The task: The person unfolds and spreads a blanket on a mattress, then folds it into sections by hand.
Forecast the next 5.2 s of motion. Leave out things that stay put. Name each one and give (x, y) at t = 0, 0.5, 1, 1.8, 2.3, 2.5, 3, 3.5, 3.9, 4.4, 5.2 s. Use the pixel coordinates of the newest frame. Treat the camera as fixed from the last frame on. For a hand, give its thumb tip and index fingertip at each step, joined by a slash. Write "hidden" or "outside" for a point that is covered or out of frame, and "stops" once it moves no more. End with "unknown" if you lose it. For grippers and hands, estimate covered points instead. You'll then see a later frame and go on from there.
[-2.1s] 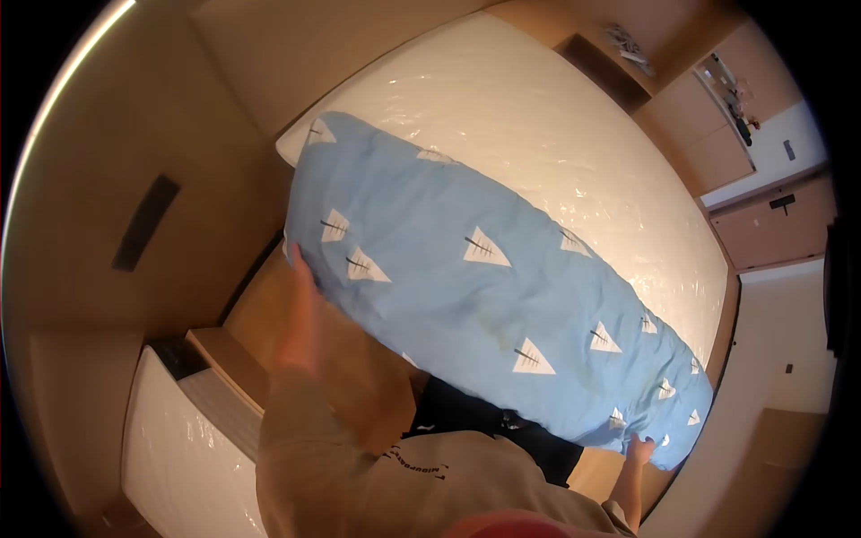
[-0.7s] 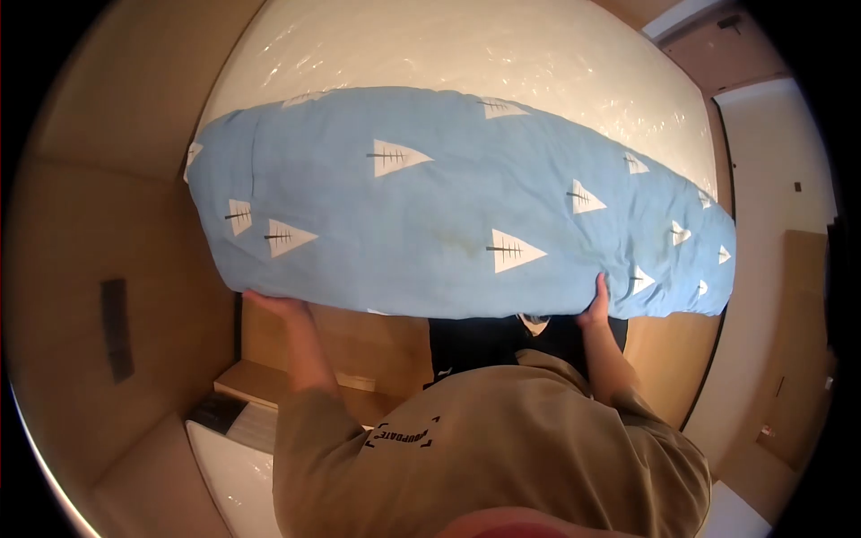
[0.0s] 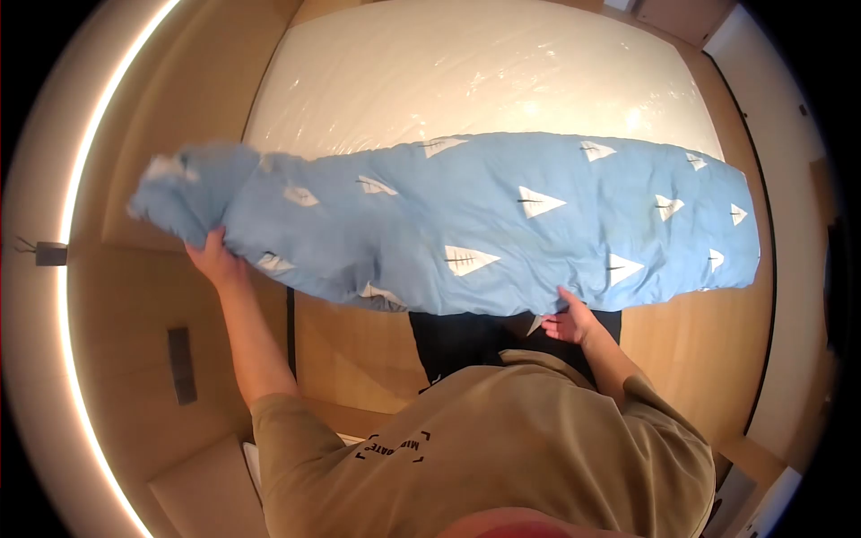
blue blanket with white tree pattern: (471, 222) (571, 214) (570, 216) (547, 207) (553, 217) stops
left hand: (224, 226)/(203, 212) (497, 298)/(508, 271) (419, 303)/(441, 300) (386, 284)/(392, 275) (390, 288)/(384, 293) (392, 287)/(374, 288) (453, 281)/(427, 256) (483, 299)/(473, 268) (484, 306)/(474, 275) (482, 309)/(473, 278) unknown
right hand: (564, 286)/(551, 305) (644, 229)/(621, 224) (598, 222)/(589, 230) (569, 218)/(570, 216) (569, 230)/(573, 227) (570, 230)/(576, 227) (529, 210)/(534, 183) (478, 212)/(471, 188) (481, 215)/(480, 188) (477, 228)/(476, 197) (477, 223)/(474, 196)

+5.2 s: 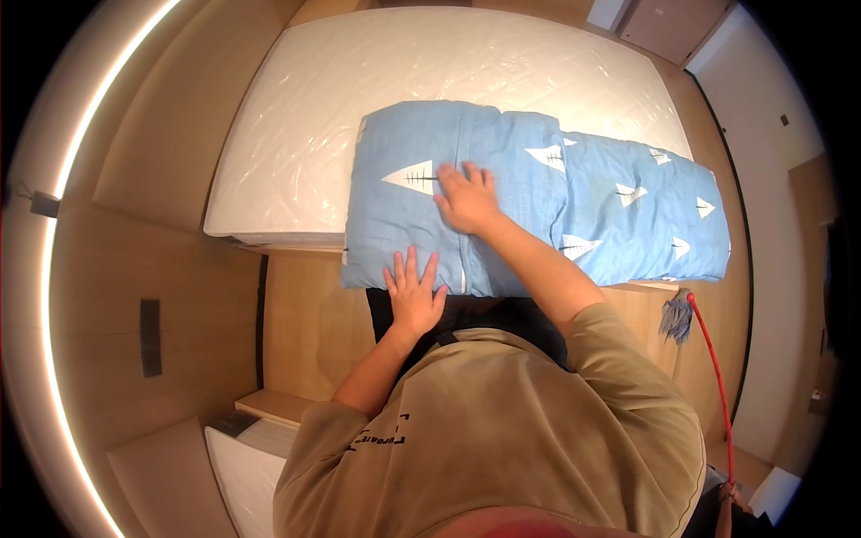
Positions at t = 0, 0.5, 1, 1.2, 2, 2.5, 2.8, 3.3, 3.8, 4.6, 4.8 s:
blue blanket with white tree pattern: (522, 204) (522, 205) (533, 211) (531, 214) (504, 199) (427, 203) (454, 209) (544, 210) (580, 221) (547, 220) (549, 211)
right hand: (440, 201)/(438, 176) (480, 188)/(486, 160) (541, 195)/(554, 206) (519, 195)/(532, 199) (484, 173)/(477, 182) (332, 84)/(294, 90) (587, 239)/(577, 251) (696, 276)/(682, 281) (710, 263)/(711, 271) (719, 263)/(726, 268) (672, 194)/(685, 182)

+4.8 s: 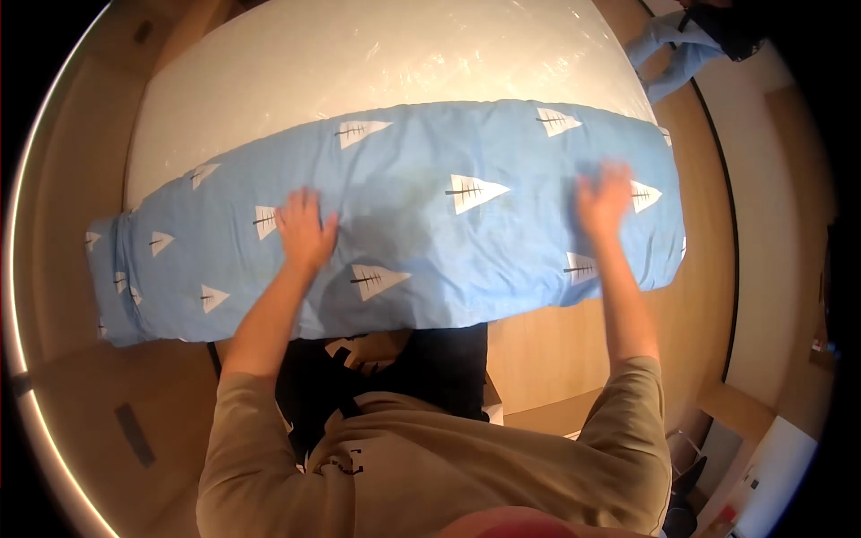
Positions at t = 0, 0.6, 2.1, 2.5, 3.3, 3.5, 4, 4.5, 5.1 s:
blue blanket with white tree pattern: (397, 222) (382, 231) (466, 219) (470, 207) (422, 223) (327, 247) (327, 236) (354, 237) (342, 228)
left hand: (334, 216)/(314, 189) (318, 190)/(293, 165) (474, 304)/(480, 265) (415, 312)/(415, 261) (407, 296)/(391, 260) (347, 296)/(378, 274) (377, 283)/(382, 274) (342, 216)/(359, 212) (351, 220)/(345, 197)
right hand: (582, 180)/(605, 161) (486, 119)/(514, 92) (665, 262)/(658, 263) (655, 257)/(639, 253) (608, 268)/(632, 240) (468, 333)/(471, 306) (453, 342)/(447, 329) (530, 294)/(507, 280) (493, 303)/(487, 288)

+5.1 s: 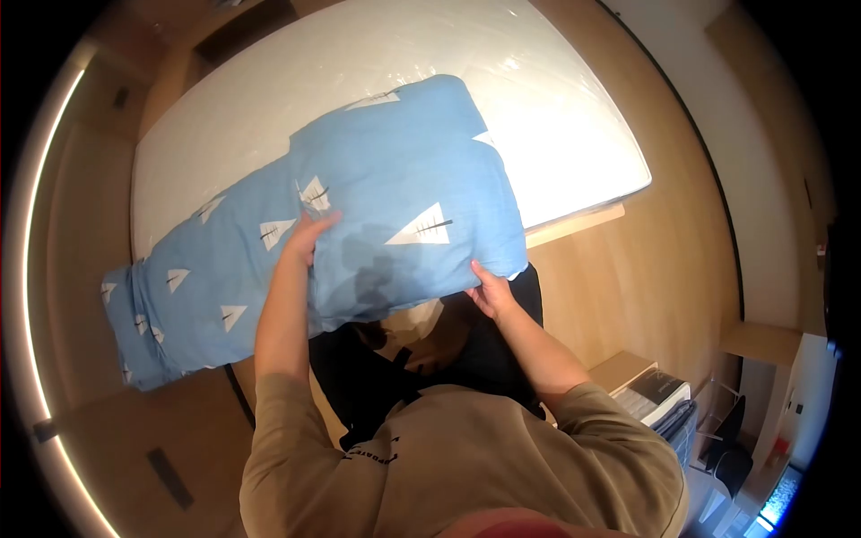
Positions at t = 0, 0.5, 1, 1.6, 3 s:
left hand: (336, 211)/(332, 200) (333, 226)/(310, 207) (333, 221)/(327, 208) (389, 267)/(349, 244) (405, 245)/(365, 224)
right hand: (473, 262)/(468, 255) (522, 245)/(548, 247) (482, 233)/(516, 208) (438, 234)/(463, 176) (411, 148)/(419, 115)

